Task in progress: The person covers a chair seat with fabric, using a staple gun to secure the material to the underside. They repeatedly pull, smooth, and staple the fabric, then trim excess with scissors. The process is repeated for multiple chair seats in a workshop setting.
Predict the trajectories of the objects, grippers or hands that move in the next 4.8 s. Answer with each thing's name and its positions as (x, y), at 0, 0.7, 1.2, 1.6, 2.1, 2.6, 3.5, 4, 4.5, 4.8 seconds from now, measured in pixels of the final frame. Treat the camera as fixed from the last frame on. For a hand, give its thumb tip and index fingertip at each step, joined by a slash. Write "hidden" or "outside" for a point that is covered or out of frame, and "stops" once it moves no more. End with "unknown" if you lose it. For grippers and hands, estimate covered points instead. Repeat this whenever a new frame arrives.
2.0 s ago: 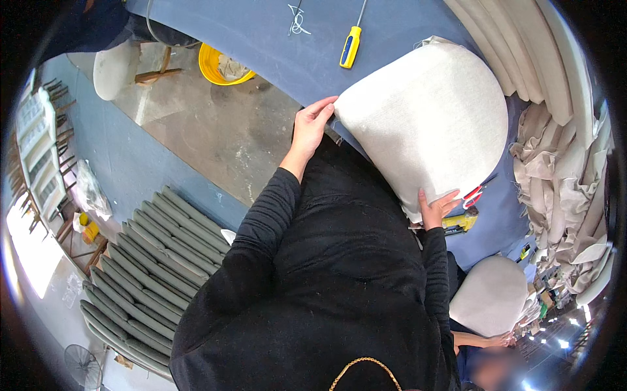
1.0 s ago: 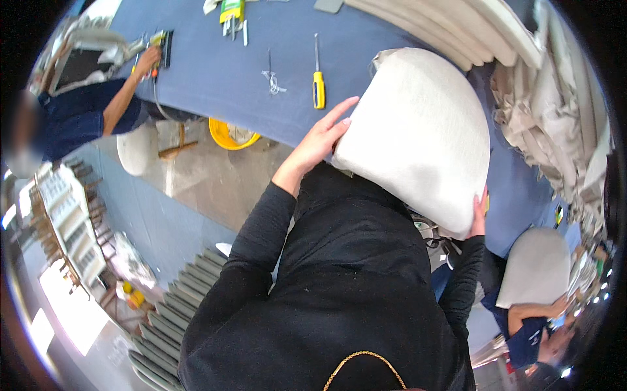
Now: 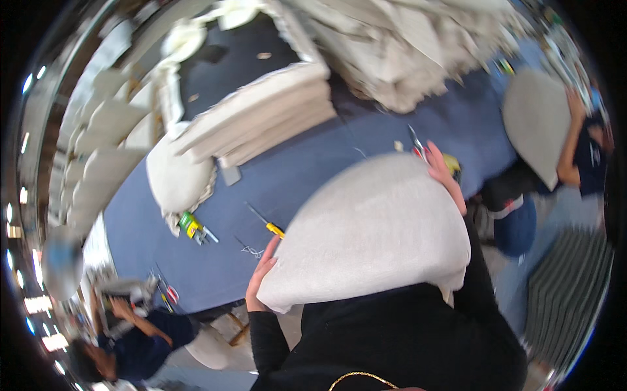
chair seat with beige fabric cover: (370, 235) (348, 197) (355, 194) (353, 196) (350, 193) stops
left hand: (274, 257)/(278, 236) (308, 235)/(280, 215) (310, 231)/(281, 211) (308, 222)/(279, 208) (312, 216)/(279, 207) (307, 211)/(282, 206) stops
right hand: (427, 171)/(425, 141) (419, 245)/(416, 228) (420, 230)/(420, 219) (416, 191)/(407, 192) (420, 182)/(403, 192) (416, 184)/(400, 198) (418, 176)/(407, 191) (413, 178)/(398, 188) (411, 179)/(399, 184) (436, 181)/(425, 191)

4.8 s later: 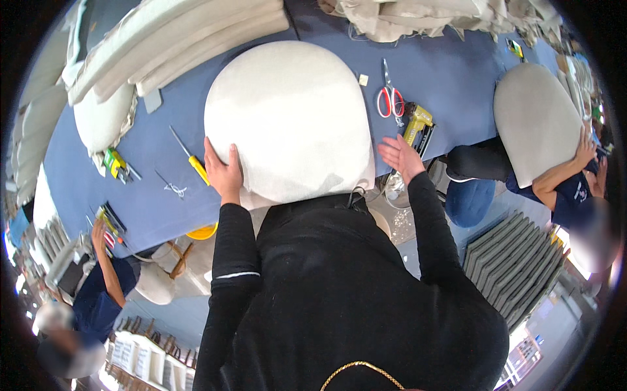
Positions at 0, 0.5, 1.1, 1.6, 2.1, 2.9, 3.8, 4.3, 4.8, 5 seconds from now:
chair seat with beige fabric cover: (289, 123) (289, 122) (288, 123) (287, 124) (287, 125) (288, 125) (290, 133) (303, 121) (247, 87) (239, 91)
left hand: (234, 146)/(205, 137) (232, 145)/(205, 137) (232, 145)/(205, 137) (231, 143)/(205, 136) (230, 145)/(204, 137) (229, 145)/(203, 137) (225, 141)/(203, 133) (254, 95)/(270, 88) (183, 102)/(164, 58) (183, 117)/(158, 62)
right hand: (399, 133)/(382, 139) (391, 148)/(371, 155) (381, 135)/(360, 146) (381, 134)/(354, 141) (382, 138)/(367, 138) (374, 120)/(348, 131) (363, 141)/(354, 134) (327, 165)/(319, 111) (178, 137)/(237, 77) (208, 170)/(217, 95)

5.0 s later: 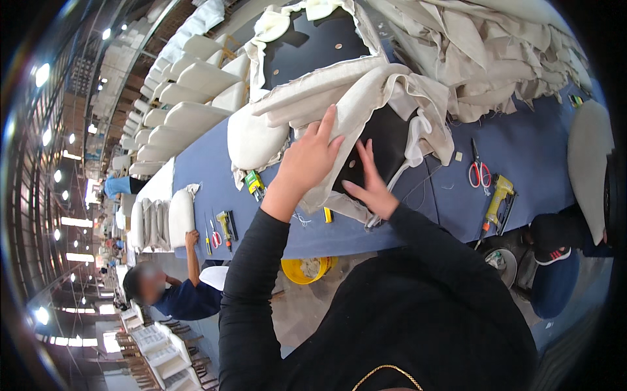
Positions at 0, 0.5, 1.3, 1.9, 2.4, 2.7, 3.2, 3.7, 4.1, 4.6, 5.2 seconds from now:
chair seat with beige fabric cover: (372, 137) (374, 143) (364, 132) (363, 136) (378, 125) (377, 124) (374, 124) (374, 128) (373, 127) (372, 128) (367, 133)
yellow pneumatic staple gun: (501, 200) (500, 193) (373, 174) (374, 167) (386, 151) (375, 152) (368, 159) (366, 162) (363, 168) (350, 178) (353, 175)
left hand: (341, 139)/(330, 107) (338, 148)/(320, 113) (322, 119)/(316, 107) (319, 119)/(314, 103) (338, 141)/(345, 100) (334, 147)/(345, 102) (332, 150)/(332, 102) (326, 149)/(323, 115) (325, 162)/(333, 117) (316, 171)/(332, 119) (311, 157)/(311, 127)
right hand: (344, 183)/(358, 141) (484, 210)/(497, 190) (362, 192)/(360, 156) (362, 181)/(362, 148) (366, 169)/(370, 136) (362, 167)/(363, 137) (356, 174)/(355, 145) (357, 183)/(354, 145) (356, 192)/(353, 150) (345, 200)/(341, 159) (346, 193)/(344, 154)

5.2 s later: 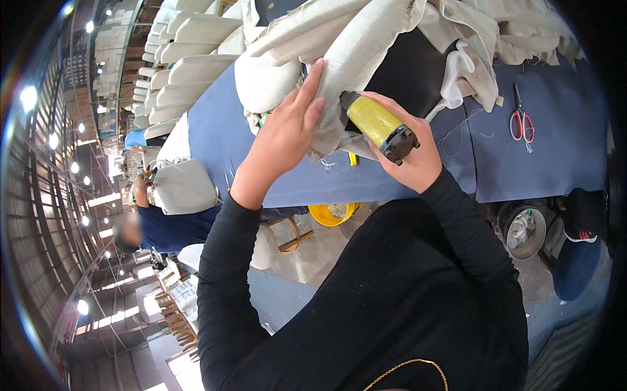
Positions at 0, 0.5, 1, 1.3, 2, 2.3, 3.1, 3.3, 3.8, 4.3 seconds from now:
chair seat with beige fabric cover: (394, 66) (395, 71) (394, 73) (389, 69) (381, 69) (381, 75) (387, 76) (388, 78) (391, 78) (387, 75)
yellow pneumatic staple gun: (379, 126) (368, 147) (359, 153) (370, 144) (370, 145) (349, 172) (342, 179) (344, 177) (375, 166) (364, 165)
left hand: (323, 99)/(318, 62) (324, 121)/(332, 69) (322, 134)/(334, 68) (296, 110)/(307, 81) (319, 127)/(318, 83) (320, 129)/(316, 81) (313, 135)/(320, 84) (315, 137)/(320, 85) (315, 116)/(316, 83) (321, 132)/(320, 79)
right hand: (371, 143)/(365, 93) (360, 165)/(356, 109) (350, 174)/(347, 117) (365, 163)/(353, 112) (360, 162)/(352, 113) (340, 191)/(331, 130) (336, 197)/(327, 137) (339, 194)/(330, 137) (360, 183)/(358, 126) (355, 185)/(348, 126)

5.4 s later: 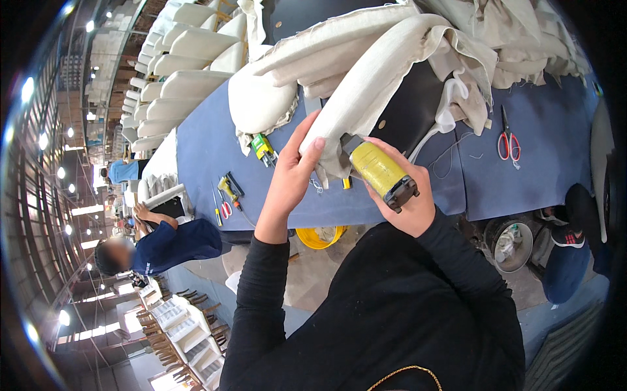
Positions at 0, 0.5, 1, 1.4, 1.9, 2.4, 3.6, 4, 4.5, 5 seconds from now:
chair seat with beige fabric cover: (397, 93) (396, 92) (394, 94) (396, 94) (396, 93) (391, 102) (455, 156) stops
yellow pneumatic staple gun: (378, 172) (363, 191) (365, 188) (366, 184) (374, 181) (467, 153) hidden (521, 181) stops
left hand: (325, 141)/(315, 112) (335, 152)/(318, 109) (321, 157)/(316, 108) (327, 158)/(317, 111) (330, 158)/(316, 114) (345, 188)/(314, 132) (397, 194)/(378, 173) (408, 195)/(397, 149) (419, 201)/(406, 152) (418, 203)/(406, 154)
right hand: (374, 191)/(369, 139) (352, 213)/(349, 152) (355, 210)/(351, 149) (357, 203)/(353, 144) (366, 201)/(361, 145) (468, 166)/(468, 136) (515, 148)/(516, 135) (525, 213)/(510, 210) (517, 210)/(502, 210) (516, 214)/(507, 217)

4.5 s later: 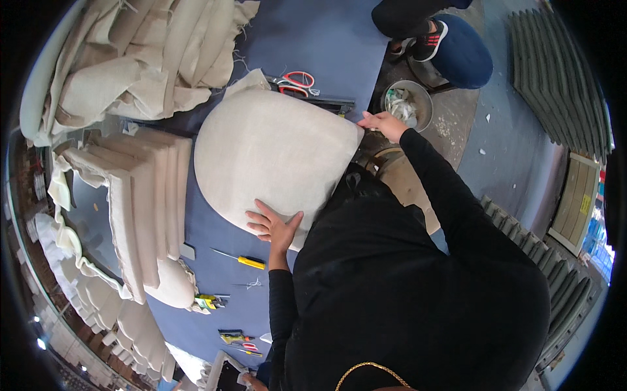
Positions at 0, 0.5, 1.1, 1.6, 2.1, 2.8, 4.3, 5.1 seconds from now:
chair seat with beige fabric cover: (274, 164) (273, 162) (275, 162) (276, 165) (272, 162) (270, 163) (185, 238) (191, 225)
yellow pneumatic staple gun: (328, 105) (328, 105) (328, 105) (328, 105) (328, 105) hidden (314, 114) (235, 178)
left hand: (302, 215)/(254, 204) (303, 216)/(255, 205) (304, 214)/(256, 202) (282, 225)/(249, 219) (263, 232)/(261, 231) (266, 240)/(272, 226) (184, 256)/(146, 235) (129, 153)/(155, 158)
right hand: (362, 112)/(356, 125) (364, 118)/(365, 126) (355, 113)/(357, 115) (377, 98)/(370, 103) (335, 123)/(333, 108) (336, 109)/(335, 84) (331, 142)/(317, 127) (240, 199)/(222, 168)

